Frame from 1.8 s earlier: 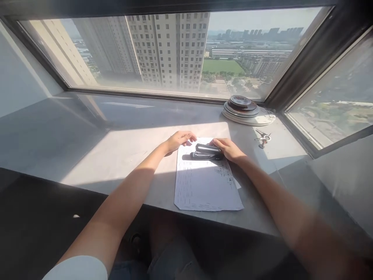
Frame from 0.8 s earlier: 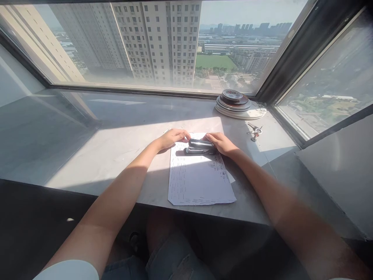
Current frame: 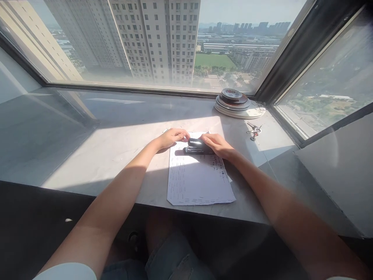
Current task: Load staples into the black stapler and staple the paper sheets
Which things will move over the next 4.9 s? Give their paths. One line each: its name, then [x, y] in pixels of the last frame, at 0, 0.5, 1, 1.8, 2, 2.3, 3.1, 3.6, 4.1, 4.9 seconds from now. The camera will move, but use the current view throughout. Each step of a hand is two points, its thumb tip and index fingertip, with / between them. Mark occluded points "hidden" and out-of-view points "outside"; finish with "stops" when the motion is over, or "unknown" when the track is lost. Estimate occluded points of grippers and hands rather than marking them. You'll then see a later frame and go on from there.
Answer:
black stapler: [199, 146] [199, 146] [198, 146] [203, 135] [203, 129] [201, 131] [197, 148] stops
small metal staple strip: hidden hidden hidden hidden hidden hidden [181, 128] [187, 133] [223, 130] [211, 132]
left hand: [189, 134]/[190, 141] [188, 133]/[189, 141] [188, 133]/[190, 141] [183, 121]/[186, 128] [176, 112]/[187, 122] [188, 127]/[190, 130] [188, 128]/[190, 125] [192, 134]/[189, 135] [158, 121]/[159, 124] [177, 125]/[182, 125]
right hand: [203, 135]/[201, 145] [204, 133]/[207, 142] [205, 133]/[207, 142] [203, 139]/[198, 134] [208, 134]/[198, 131] [204, 134]/[194, 135] [194, 151]/[195, 146] [197, 139]/[186, 139] [224, 124]/[223, 132] [196, 149]/[194, 141]

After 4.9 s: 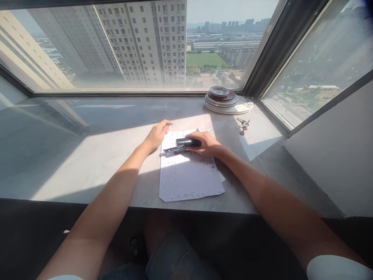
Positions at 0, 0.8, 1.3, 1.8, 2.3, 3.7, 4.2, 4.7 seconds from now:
black stapler: [187, 145] [192, 138] [192, 138] [192, 137] [190, 139] [190, 152] stops
left hand: [166, 126]/[172, 126] [180, 141]/[181, 138] [179, 143]/[181, 141] [173, 147]/[177, 142] [179, 141]/[182, 138] [168, 122]/[168, 128] [162, 117]/[163, 125] [132, 112]/[135, 121]
right hand: [187, 148]/[184, 140] [191, 142]/[189, 134] [191, 141]/[189, 134] [191, 142]/[189, 135] [188, 143]/[186, 136] [190, 157]/[188, 147] [208, 137]/[204, 132] [162, 137]/[157, 130]

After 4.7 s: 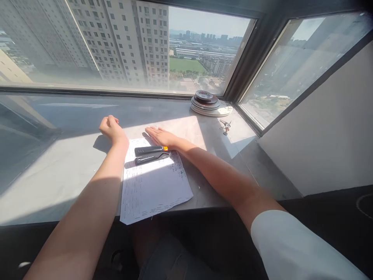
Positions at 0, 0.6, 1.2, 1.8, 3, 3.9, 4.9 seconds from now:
black stapler: [152, 154] [152, 154] [152, 154] [152, 154] [208, 143] [202, 146] [205, 125]
white paper sheets with writing: [154, 179] [154, 179] [154, 179] [154, 179] [177, 166] [178, 164] [179, 163]
left hand: [116, 113]/[119, 123] [155, 130]/[158, 129] [135, 123]/[129, 126] [166, 135]/[170, 135] [181, 143]/[184, 142] [189, 163]/[203, 157] [189, 161]/[193, 160]
right hand: [150, 139]/[144, 132] [183, 139]/[175, 135] [180, 138]/[173, 135] [177, 142]/[175, 143] [204, 148]/[207, 145] [188, 137]/[194, 144] [201, 127]/[205, 128]

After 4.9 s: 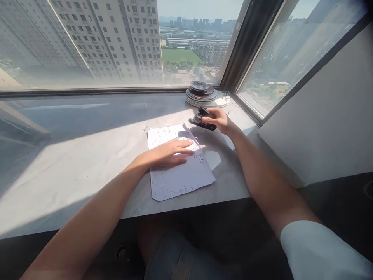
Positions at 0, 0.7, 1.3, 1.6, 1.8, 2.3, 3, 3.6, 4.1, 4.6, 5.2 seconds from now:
black stapler: [204, 119] [177, 140] [177, 138] [174, 123] [174, 123] [177, 145] [178, 143] [177, 144] [175, 141] [179, 135] [178, 134]
small metal staple strip: hidden hidden hidden hidden hidden [162, 125] [186, 116] [196, 124] [196, 124] hidden hidden
small metal staple strip: [146, 128] [146, 128] [146, 128] [146, 128] [146, 128] [146, 128] [146, 128] hidden hidden [155, 124] [156, 127]
left hand: [189, 158]/[193, 156] [153, 113]/[160, 127] [145, 111]/[156, 121] [149, 113]/[159, 118] [157, 120]/[159, 118] [165, 121]/[164, 124] [143, 115]/[144, 126] [146, 128]/[145, 127] [152, 125]/[153, 120] [153, 122]/[155, 120] [156, 116]/[160, 119]
right hand: [200, 122]/[204, 123] [189, 140]/[177, 136] [179, 144]/[171, 137] [182, 128]/[169, 128] [182, 126]/[170, 125] [176, 146]/[174, 142] [188, 120]/[189, 120] [175, 147]/[172, 140] [175, 147]/[177, 142] [178, 139]/[178, 134] [177, 139]/[178, 134]

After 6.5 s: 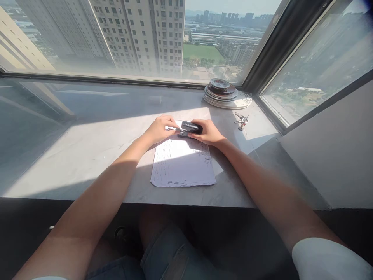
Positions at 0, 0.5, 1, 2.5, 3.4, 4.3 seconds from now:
small metal staple strip: [171, 128] [171, 127] hidden [164, 115] [172, 117] hidden
left hand: [179, 131]/[181, 131] [179, 131]/[182, 132] [177, 132]/[181, 132] [165, 119]/[167, 117] [173, 115]/[173, 116] [176, 132]/[178, 130]

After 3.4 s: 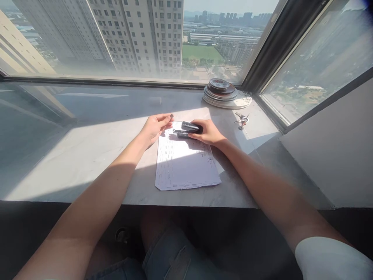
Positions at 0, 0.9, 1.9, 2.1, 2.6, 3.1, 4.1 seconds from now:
black stapler: [191, 130] [191, 130] [192, 131] [189, 134] [199, 142] [199, 146] [199, 146]
left hand: [173, 116]/[173, 116] [176, 133]/[178, 130] [178, 135]/[182, 127] [178, 136]/[180, 128] [140, 96]/[146, 108] [99, 94]/[113, 116] [119, 98]/[122, 117]
right hand: [189, 135]/[190, 131] [189, 135]/[190, 131] [188, 137]/[188, 133] [185, 139]/[185, 134] [200, 150]/[199, 143] [192, 130]/[191, 123] [187, 130]/[185, 123]

